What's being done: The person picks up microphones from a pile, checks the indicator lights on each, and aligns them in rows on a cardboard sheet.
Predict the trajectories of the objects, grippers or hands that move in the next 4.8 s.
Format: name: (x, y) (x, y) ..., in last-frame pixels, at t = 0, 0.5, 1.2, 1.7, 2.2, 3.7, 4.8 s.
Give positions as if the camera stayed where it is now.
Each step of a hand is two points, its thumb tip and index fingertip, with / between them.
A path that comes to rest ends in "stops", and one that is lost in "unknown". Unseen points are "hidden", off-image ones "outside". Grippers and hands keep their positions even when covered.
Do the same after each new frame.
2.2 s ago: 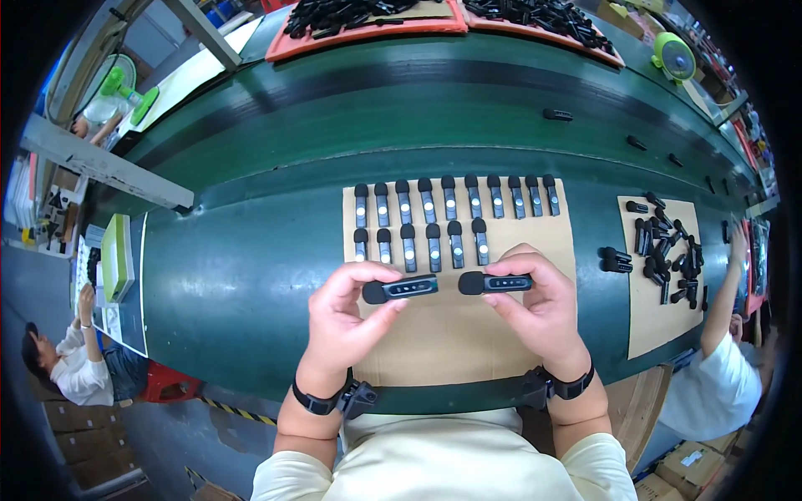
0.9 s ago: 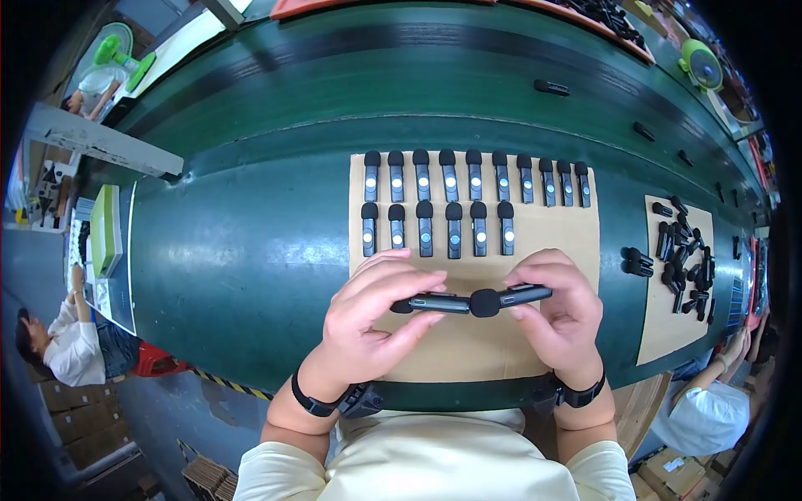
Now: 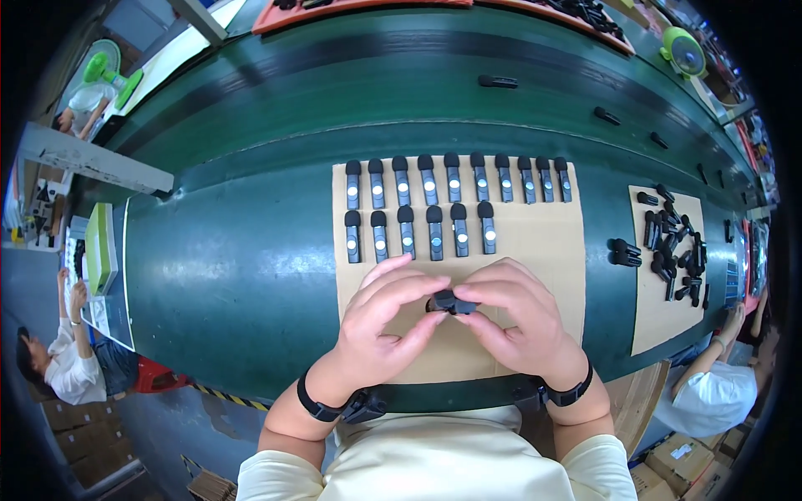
black clip-on microphone: (441, 302) (504, 270) (506, 226) (507, 218) (509, 228) stops
black clip-on microphone: (465, 304) (542, 245) (536, 232) stops
black clip-on microphone: (497, 81) (497, 81) (497, 81) (497, 81) (497, 81) (411, 293) (421, 309)
black clip-on microphone: (606, 115) (606, 115) (606, 115) (606, 115) (606, 115) (508, 290) (500, 298)
left hand: (438, 316)/(445, 292) (496, 285)/(508, 264) (514, 274)/(520, 259) (509, 266)/(518, 251) (402, 120)/(398, 108) (410, 305)/(401, 274) (423, 319)/(415, 297)
right hand: (465, 313)/(462, 287) (548, 261)/(550, 247) (543, 266)/(543, 258) (540, 259)/(540, 249) (563, 135)/(557, 113) (491, 302)/(503, 276) (486, 315)/(498, 287)

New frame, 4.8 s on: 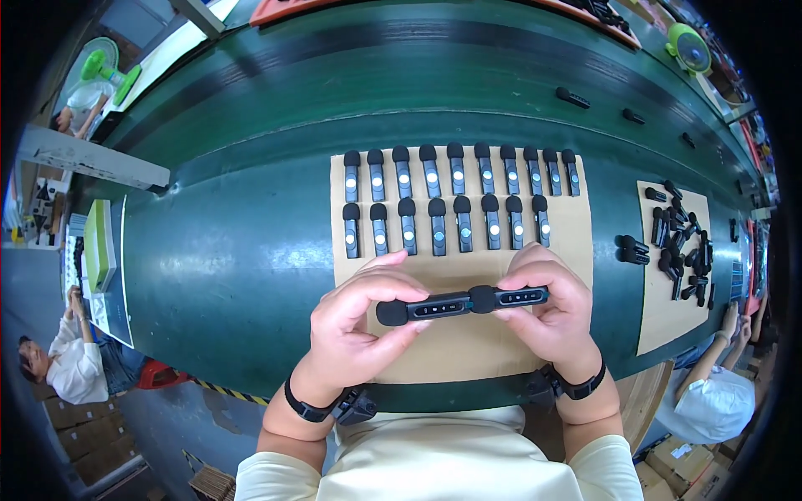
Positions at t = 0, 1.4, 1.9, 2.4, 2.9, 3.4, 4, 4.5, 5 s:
black clip-on microphone: (422, 308) (459, 316) (459, 316) (457, 316) (473, 331) (588, 231) (581, 221) stops
black clip-on microphone: (509, 298) (480, 316) (569, 244) (561, 226) stops
left hand: (424, 318)/(416, 294) (440, 324)/(449, 303) (444, 324)/(450, 302) (447, 325)/(452, 303) (462, 341)/(469, 319) (465, 347)/(472, 314) (461, 348)/(468, 318) (431, 332)/(437, 300) (347, 90)/(346, 78)
right hand: (491, 314)/(505, 284) (480, 319)/(473, 302) (573, 267)/(577, 249) (569, 258)/(570, 244) (520, 317)/(519, 288) (591, 259)/(593, 243) (586, 254)/(584, 247) (589, 234)/(590, 212) (496, 98)/(490, 74)

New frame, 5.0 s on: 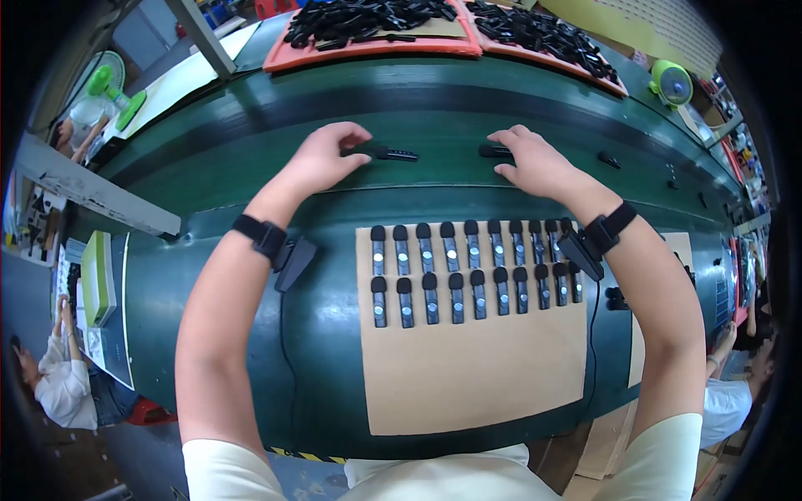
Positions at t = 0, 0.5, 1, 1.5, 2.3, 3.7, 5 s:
black clip-on microphone: (395, 154) (373, 163) (394, 312) (419, 362) (428, 379) (452, 382) (391, 349)
black clip-on microphone: (496, 152) (483, 164) (499, 330) (499, 352) (502, 365) (473, 379) (418, 347)
left hand: (364, 157)/(363, 144) (364, 177)/(363, 160) (395, 332)/(388, 301) (417, 375)/(415, 353) (428, 389)/(424, 371) (440, 387)/(447, 372) (390, 390)/(394, 375)
right hand: (500, 168)/(495, 144) (487, 180)/(488, 167) (490, 355)/(499, 325) (489, 370)/(497, 351) (487, 382)/(496, 361) (468, 385)/(472, 365) (430, 382)/(416, 376)

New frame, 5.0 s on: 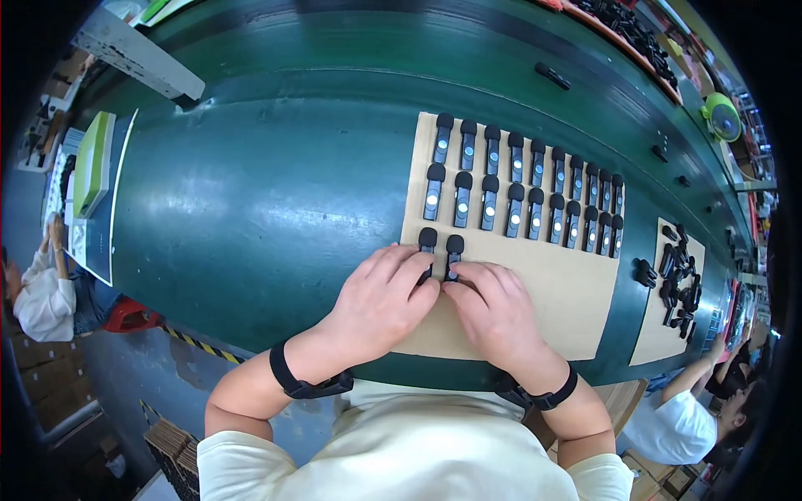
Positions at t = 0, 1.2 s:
black clip-on microphone: (426, 253) (407, 254)
black clip-on microphone: (454, 258) (434, 260)
left hand: (419, 299)/(429, 281) (429, 46)/(433, 33)
right hand: (463, 299)/(452, 287) (655, 165)/(653, 153)

